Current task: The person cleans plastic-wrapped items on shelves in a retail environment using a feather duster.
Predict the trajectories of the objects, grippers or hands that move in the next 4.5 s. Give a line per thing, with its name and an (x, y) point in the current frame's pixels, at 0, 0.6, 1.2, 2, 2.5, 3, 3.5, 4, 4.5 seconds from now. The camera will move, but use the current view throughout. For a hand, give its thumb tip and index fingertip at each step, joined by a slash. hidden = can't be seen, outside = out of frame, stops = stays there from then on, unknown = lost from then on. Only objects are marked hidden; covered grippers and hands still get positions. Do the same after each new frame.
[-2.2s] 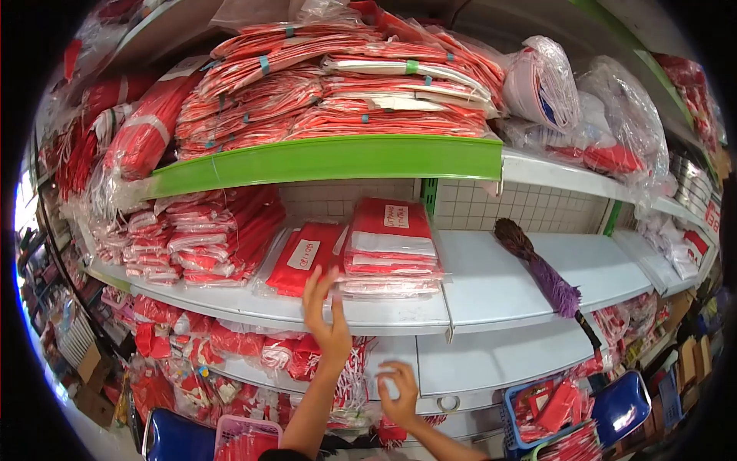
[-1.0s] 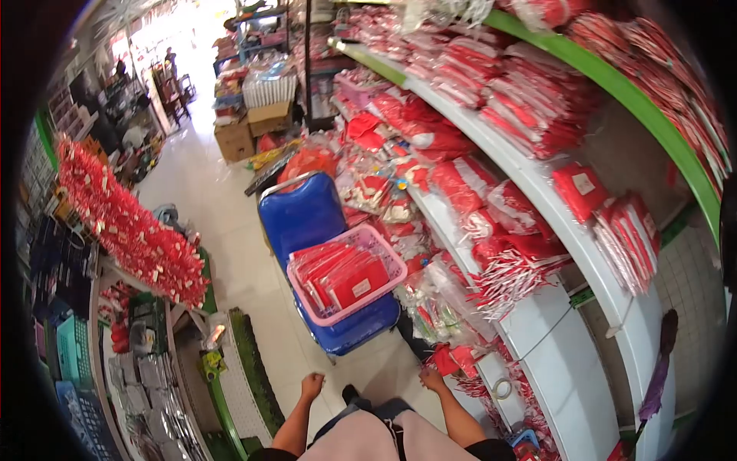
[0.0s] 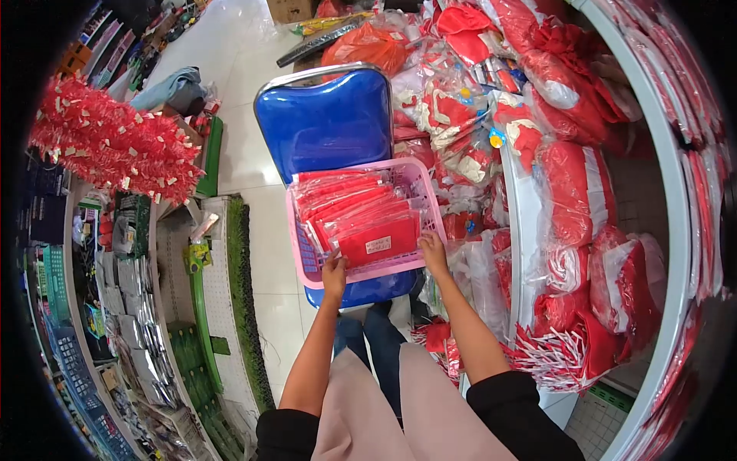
red plastic-wrapped packet with white label: (378, 240) (377, 242) (402, 246) (555, 417) outside hidden hidden hidden outside
left hand: (342, 258)/(340, 248) (347, 256)/(334, 249) (368, 242)/(366, 233) (551, 418)/(590, 368) unknown
right hand: (418, 240)/(421, 230) (406, 238)/(419, 221) (453, 244)/(458, 236) (571, 437)/(576, 415) outside unknown

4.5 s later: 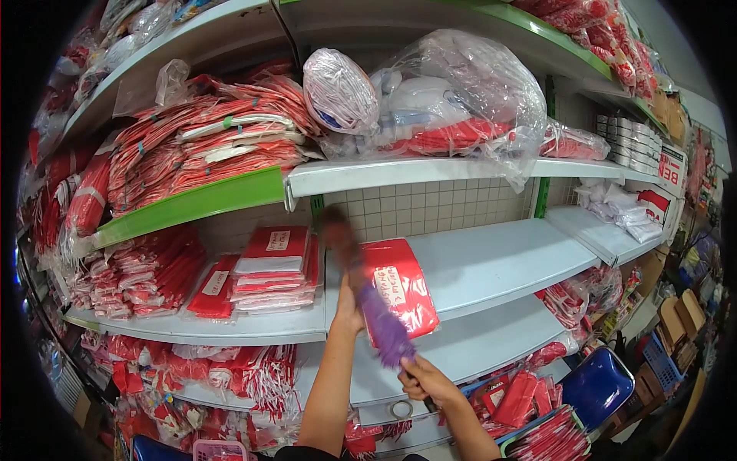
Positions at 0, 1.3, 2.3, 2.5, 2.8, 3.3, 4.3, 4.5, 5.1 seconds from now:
purple and brown feather duster: (371, 304) (411, 329) (397, 292) (402, 285) (428, 300) (466, 245) (387, 333) (429, 310) (380, 305)
red plastic-wrapped packet with white label: (395, 289) (381, 291) (383, 299) (384, 298) (387, 298) (434, 334) (384, 284) (381, 289) (384, 290)
left hand: (341, 270)/(373, 271) (335, 272)/(368, 269) (321, 275)/(370, 271) (331, 270)/(376, 274) (360, 270)/(380, 275) (418, 310)/(424, 313) (342, 273)/(361, 268) (346, 266)/(370, 262) (344, 266)/(365, 261)
right hand: (407, 356)/(406, 365) (422, 399)/(428, 389) (429, 348)/(442, 332) (433, 345)/(445, 331) (450, 367)/(462, 352) (449, 356)/(453, 339) (428, 397)/(432, 387) (439, 376)/(444, 369) (417, 366)/(420, 350)

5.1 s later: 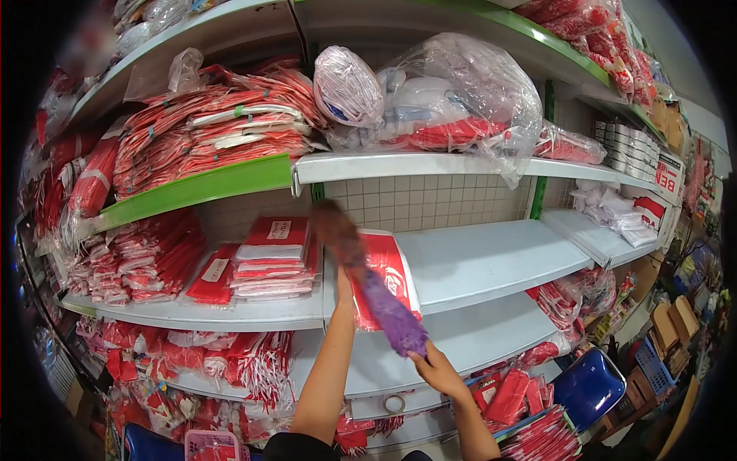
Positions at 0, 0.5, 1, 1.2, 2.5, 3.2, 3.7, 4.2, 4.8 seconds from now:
purple and brown feather duster: (377, 294) (418, 317) (382, 319) (416, 294) (425, 270) stops
red plastic-wrapped packet with white label: (381, 280) (372, 281) (382, 280) (374, 281) (373, 280) (348, 233) (298, 239) (283, 233) (280, 236)
red plastic-wrapped packet with white label: (278, 232) (278, 232) (278, 232) (278, 232) (278, 232) (278, 232) (251, 248) hidden hidden
left hand: (343, 255)/(363, 251) (344, 257)/(364, 255) (335, 261)/(356, 258) (348, 255)/(369, 256) (348, 246)/(376, 246) (270, 258)/(265, 245) (262, 268)/(251, 250) (256, 265)/(242, 246) (254, 268)/(246, 253)
right hand: (411, 354)/(414, 339) (411, 384)/(411, 385) (414, 382)/(413, 376) (414, 359)/(412, 355) (395, 319)/(399, 270) (355, 246)/(355, 234) (285, 250)/(314, 235) (275, 260)/(274, 248) (277, 269)/(272, 248)

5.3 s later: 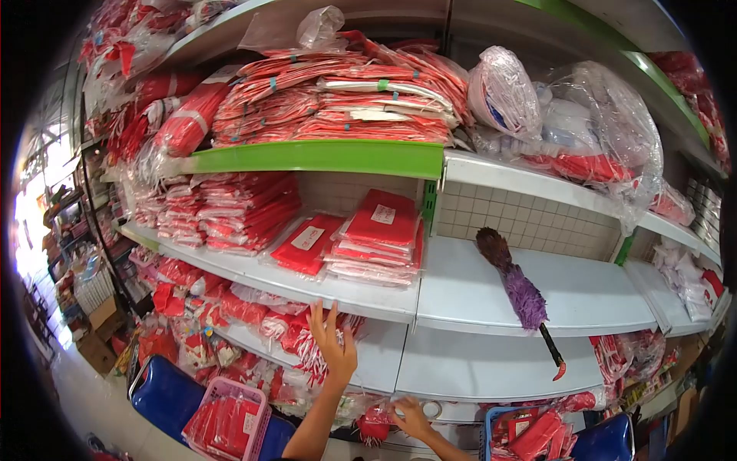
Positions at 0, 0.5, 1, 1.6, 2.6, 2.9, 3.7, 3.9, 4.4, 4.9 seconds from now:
purple and brown feather duster: (521, 293) (521, 293) (521, 293) (521, 293) (521, 293) (521, 293) (521, 293) (521, 293) (521, 293) (541, 296)
red plastic-wrapped packet with white label: (241, 424) (241, 424) (241, 424) (241, 424) (232, 422) (220, 416) (287, 359) (341, 372) (454, 347) (486, 289)
left hand: (346, 326)/(334, 303) outside outside outside outside (248, 452)/(236, 453) (241, 386)/(246, 373) (261, 372)/(296, 372) (440, 339)/(446, 333) (476, 275)/(485, 274)
right hand: (392, 412)/(390, 409) outside outside (259, 440)/(255, 437) (234, 424)/(228, 419) (227, 399)/(225, 391) (310, 371)/(317, 350) (369, 380)/(383, 354) (529, 344)/(552, 319) (563, 337)/(566, 336)

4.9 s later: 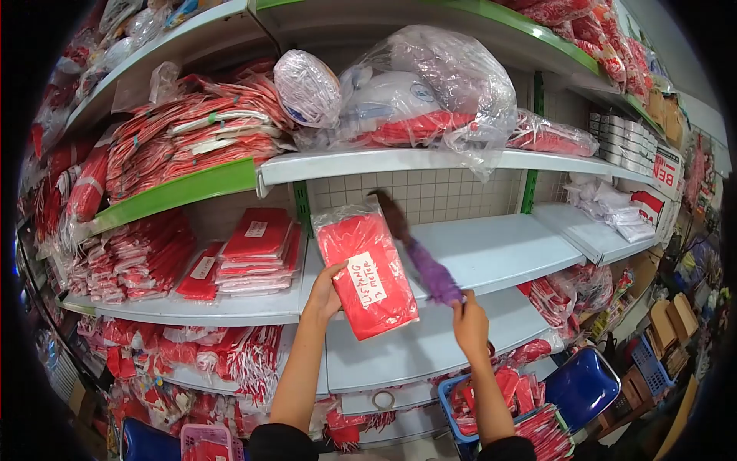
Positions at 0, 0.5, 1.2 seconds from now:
purple and brown feather duster: (426, 265) (386, 298) (372, 285)
red plastic-wrapped packet with white label: (365, 273) (366, 283) (377, 283)
left hand: (341, 262)/(354, 259) (322, 254)/(349, 253) (332, 260)/(352, 260)
right hand: (455, 300)/(461, 298) (404, 353)/(403, 373) (398, 336)/(397, 358)

